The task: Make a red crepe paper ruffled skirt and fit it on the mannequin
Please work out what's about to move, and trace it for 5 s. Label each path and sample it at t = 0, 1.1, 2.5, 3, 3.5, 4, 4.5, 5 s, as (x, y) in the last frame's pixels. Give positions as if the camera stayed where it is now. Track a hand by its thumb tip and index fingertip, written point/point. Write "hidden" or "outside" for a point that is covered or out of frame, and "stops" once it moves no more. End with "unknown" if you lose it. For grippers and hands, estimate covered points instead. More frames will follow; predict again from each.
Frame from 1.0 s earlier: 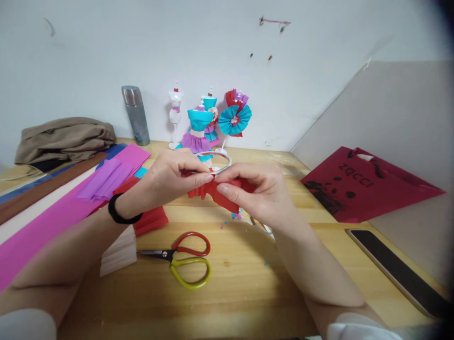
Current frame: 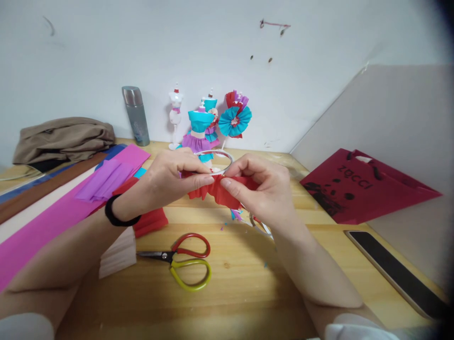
red pleated crepe paper strip: (216, 189) (216, 187) (211, 189) (210, 186) (211, 178) (212, 182) stops
thin white tape roll: (214, 162) (213, 161) (209, 162) (210, 163) (200, 153) (205, 159) stops
left hand: (217, 177)/(209, 188) (217, 175)/(204, 194) (211, 162)/(211, 178) (208, 173)/(202, 189) unknown
right hand: (223, 179)/(228, 185) (220, 178)/(224, 184) (209, 180)/(217, 178) (211, 179)/(210, 165) (214, 176)/(217, 157) (214, 175)/(224, 180) (218, 175)/(219, 180) (214, 175)/(227, 178)

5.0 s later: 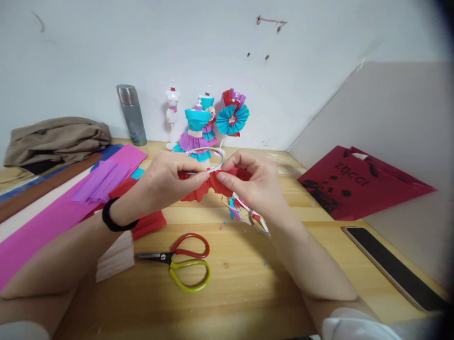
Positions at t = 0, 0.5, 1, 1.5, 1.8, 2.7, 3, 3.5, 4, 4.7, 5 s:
left hand: (206, 171)/(198, 189) (209, 177)/(201, 195) (204, 172)/(204, 181) (201, 167)/(194, 182) (202, 169)/(193, 184) unknown
right hand: (212, 174)/(225, 177) (210, 177)/(230, 177) (216, 176)/(226, 179) (224, 173)/(223, 179) (229, 181)/(226, 184) (225, 172)/(227, 176) (226, 174)/(222, 175) (225, 179)/(222, 182) (225, 181)/(218, 182) (236, 177)/(226, 178) (229, 171)/(227, 176)

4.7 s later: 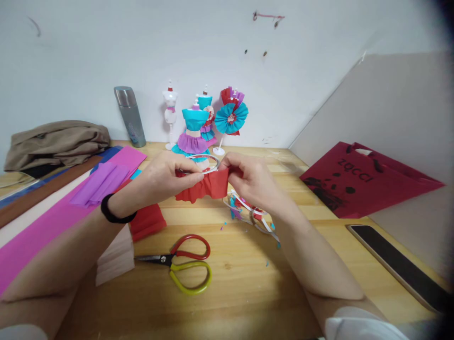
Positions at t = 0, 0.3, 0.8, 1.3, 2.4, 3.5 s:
red pleated crepe paper strip: (209, 185) (209, 184) (207, 183) (209, 184) (206, 186) (200, 184)
left hand: (201, 174)/(194, 186) (200, 174)/(192, 187) (201, 174)/(194, 187) (201, 173)/(194, 188) (203, 162)/(197, 177) (203, 170)/(198, 180)
right hand: (235, 176)/(224, 178) (227, 171)/(225, 176) (216, 177)/(218, 181) (216, 174)/(225, 174) (215, 173)/(221, 171) (206, 180)/(201, 167)

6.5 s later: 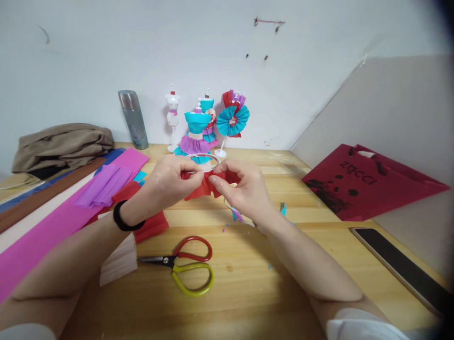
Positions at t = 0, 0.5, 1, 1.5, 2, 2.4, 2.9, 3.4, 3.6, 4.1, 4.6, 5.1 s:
red pleated crepe paper strip: (206, 186) (206, 184) (208, 183) (208, 183) (210, 183) (211, 182) (211, 182) (212, 183) (212, 184) (212, 184) (211, 188) (219, 152)
thin white tape roll: (203, 163) (202, 162) (202, 161) (204, 161) (204, 160) (205, 160) (206, 162) (207, 161) (208, 162) (208, 162) (201, 167) (211, 152)
right hand: (211, 176)/(214, 183) (212, 175)/(213, 181) (212, 172)/(221, 177) (213, 172)/(224, 178) (212, 173)/(226, 176) (219, 170)/(227, 174) (219, 172)/(222, 176) (219, 173)/(224, 176) (218, 171)/(227, 174) (218, 171)/(227, 167) (215, 175)/(219, 175) (234, 152)/(239, 152)

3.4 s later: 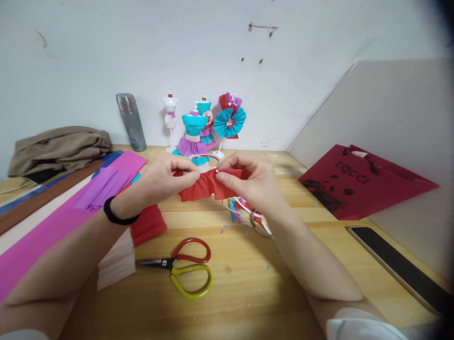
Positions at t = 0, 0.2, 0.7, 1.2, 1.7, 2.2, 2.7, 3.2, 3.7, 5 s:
red pleated crepe paper strip: (209, 185) (209, 185) (209, 185) (208, 190) (215, 154) (212, 157) (207, 163) (206, 170) (211, 192) (210, 186)
thin white tape roll: (204, 163) (204, 164) (205, 164) (198, 169) (208, 154) (217, 141) (209, 146) (207, 150) (200, 171) (200, 169)
left hand: (199, 174)/(193, 187) (199, 175)/(194, 188) (200, 176)/(197, 189) (203, 177)/(213, 168) (181, 144)/(179, 153) (221, 188)/(217, 195) (221, 184)/(210, 198) (219, 227)/(215, 234) unknown
right hand: (216, 175)/(220, 177) (215, 173)/(224, 175) (214, 172)/(223, 168) (212, 177)/(216, 176) (230, 154)/(235, 154) (227, 155)/(232, 156) (222, 159)/(227, 161) (219, 163)/(223, 163) (206, 180)/(207, 179) (212, 173)/(213, 176)

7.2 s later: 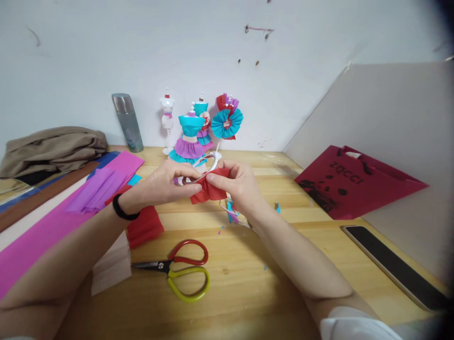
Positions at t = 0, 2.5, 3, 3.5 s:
red pleated crepe paper strip: (209, 187) (203, 194) (204, 193) (207, 191)
right hand: (203, 178)/(212, 179) (206, 186)/(201, 192) (206, 184)/(205, 188) (204, 182)/(212, 185)

